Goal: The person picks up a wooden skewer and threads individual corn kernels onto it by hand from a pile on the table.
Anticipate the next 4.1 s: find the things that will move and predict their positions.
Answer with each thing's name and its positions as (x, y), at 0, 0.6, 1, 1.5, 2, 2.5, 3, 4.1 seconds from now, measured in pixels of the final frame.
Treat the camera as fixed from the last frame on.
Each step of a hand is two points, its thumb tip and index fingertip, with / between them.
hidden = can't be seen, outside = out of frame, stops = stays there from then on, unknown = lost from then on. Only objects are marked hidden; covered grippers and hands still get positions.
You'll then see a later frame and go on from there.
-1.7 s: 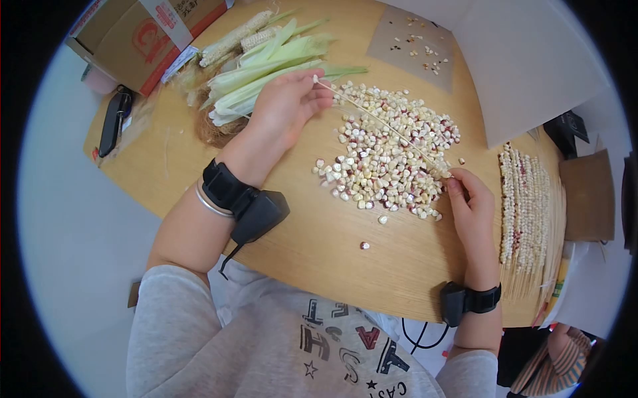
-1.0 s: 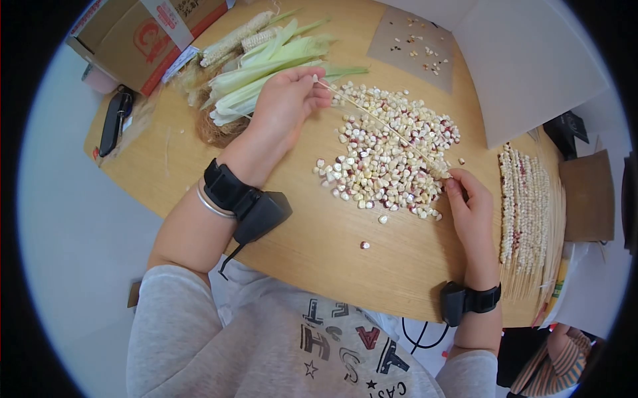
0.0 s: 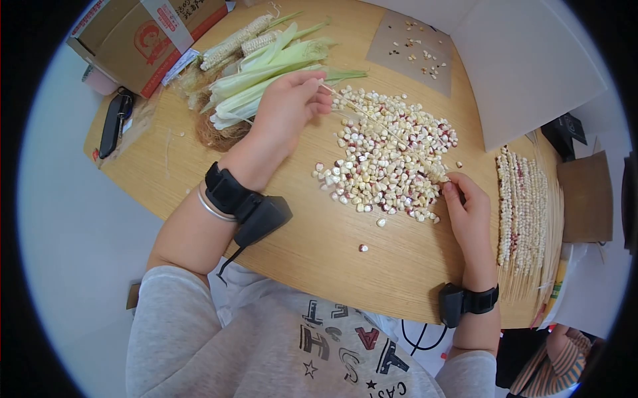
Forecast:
wooden skewer with corn kernels: (387, 129) (387, 129) (387, 128) (387, 128) (384, 120) (365, 117) (391, 106) (375, 123)
pale corn kernel: (320, 82) (322, 77) (324, 75) (327, 76) (350, 93) (407, 170) hidden hidden
left hand: (317, 81)/(326, 81) (319, 76)/(324, 80) (319, 76)/(323, 81) (323, 79)/(326, 83) (342, 90)/(340, 96) (402, 176)/(403, 173) (385, 156)/(386, 149) (383, 175)/(380, 169)
right hand: (448, 184)/(448, 179) (448, 183)/(447, 178) (448, 184)/(448, 178) (447, 186)/(447, 179) (443, 186)/(443, 181) (427, 200)/(419, 195) (444, 184)/(439, 182) (437, 186)/(434, 183)

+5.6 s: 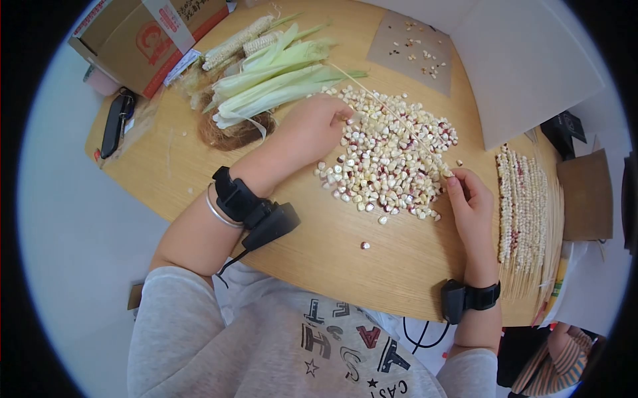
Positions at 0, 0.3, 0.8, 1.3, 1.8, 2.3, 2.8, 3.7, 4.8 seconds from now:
wooden skewer with corn kernels: (395, 115) (393, 116) (393, 118) (391, 119) (391, 121) (390, 123) (389, 126) (385, 127) (394, 119)
left hand: (340, 125)/(349, 115) (350, 136)/(357, 125) (348, 121)/(345, 119) (353, 131)/(351, 122) (346, 124)/(344, 118) (348, 122)/(344, 119) (314, 82)/(320, 79) (313, 77)/(318, 75) (323, 84)/(326, 79)

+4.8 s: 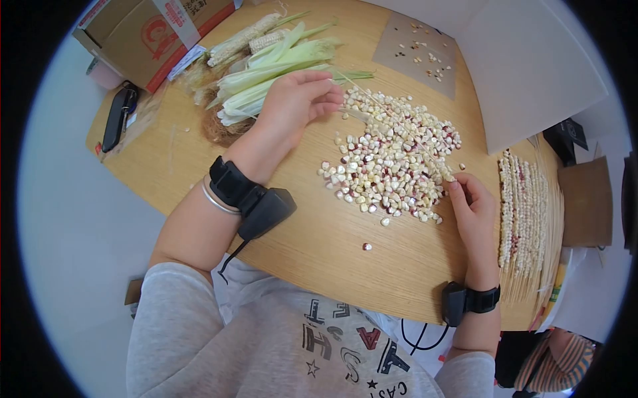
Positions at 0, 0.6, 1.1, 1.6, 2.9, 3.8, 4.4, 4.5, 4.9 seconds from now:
wooden skewer with corn kernels: (399, 121) (392, 128) (391, 128) (392, 129) (393, 129) (390, 123) (363, 124) (361, 125) (396, 111)
pale corn kernel: (330, 80) (326, 74) (327, 75) (330, 78) (334, 78) (365, 100) (410, 176) (410, 177) hidden
left hand: (329, 84)/(332, 79) (320, 74)/(326, 72) (320, 74)/(327, 71) (324, 76)/(329, 73) (330, 76)/(331, 79) (358, 99)/(356, 103) (406, 179)/(405, 177) (407, 181)/(406, 179) (384, 149)/(387, 143)
right hand: (453, 182)/(452, 182) (451, 184)/(450, 183) (450, 185)/(450, 182) (451, 186)/(451, 181) (449, 187)/(448, 182) (446, 187)/(443, 183) (429, 198)/(421, 196) (429, 199)/(420, 197) (447, 185)/(444, 181)

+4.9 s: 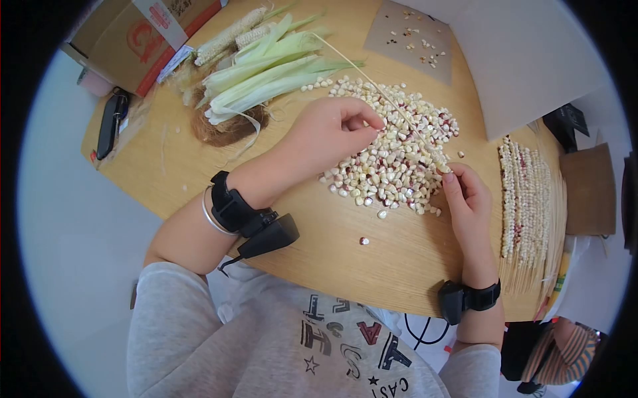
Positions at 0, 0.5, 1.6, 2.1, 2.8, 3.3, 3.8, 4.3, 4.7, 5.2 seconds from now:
wooden skewer with corn kernels: (389, 99) (378, 110) (381, 111) (388, 113) (385, 118) (384, 120) (385, 119) (388, 114) stops
pale corn kernel: hidden hidden hidden (319, 74) (313, 68) (312, 69) (315, 68) (317, 64) (318, 61) (351, 89)
left hand: (376, 139)/(379, 133) (380, 168)/(387, 156) (364, 118)/(365, 116) (311, 75)/(318, 71) (306, 69)/(311, 66) (305, 68)/(311, 66) (308, 66)/(313, 65) (310, 63)/(321, 66) (314, 62)/(323, 64) (343, 85)/(350, 85)

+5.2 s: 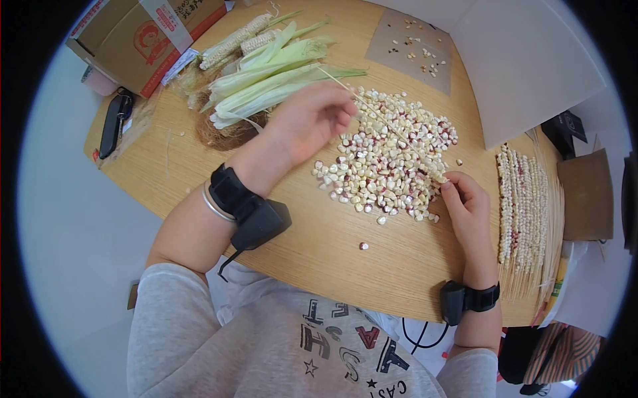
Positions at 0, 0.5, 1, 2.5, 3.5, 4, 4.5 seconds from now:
wooden skewer with corn kernels: (386, 122) (360, 124) (385, 112) (400, 114) (388, 128) stops
pale corn kernel: (354, 98) (404, 168) hidden hidden hidden hidden hidden
left hand: (346, 94)/(353, 94) (399, 172)/(403, 168) (396, 167)/(400, 159) (346, 103)/(348, 99) (314, 76)/(321, 74) (319, 78)/(324, 76) (319, 74)/(328, 76)
right hand: (444, 184)/(443, 180) (429, 195)/(422, 193) (433, 191)/(426, 190) (452, 177)/(449, 177) (449, 183)/(447, 180) stops

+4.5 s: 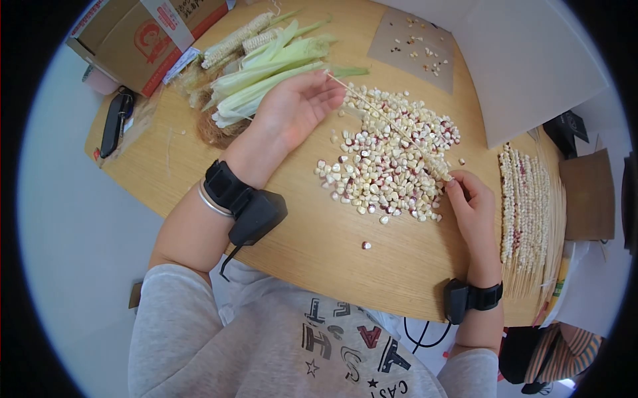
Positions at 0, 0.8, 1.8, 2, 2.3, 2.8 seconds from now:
wooden skewer with corn kernels: (393, 125) (393, 127) (367, 113) (372, 114) (409, 103) (396, 113)
pale corn kernel: (327, 73) (331, 72) (406, 161) (408, 157) hidden hidden
left hand: (321, 73)/(331, 75) (329, 73)/(332, 77) (402, 165)/(406, 161) (402, 163)/(409, 156) (379, 157)/(384, 151) (375, 169)/(378, 163)
right hand: (451, 181)/(450, 179) (449, 183)/(448, 179) (431, 194)/(425, 191) (435, 192)/(428, 191) (454, 179)/(449, 178) (449, 180)/(446, 178)

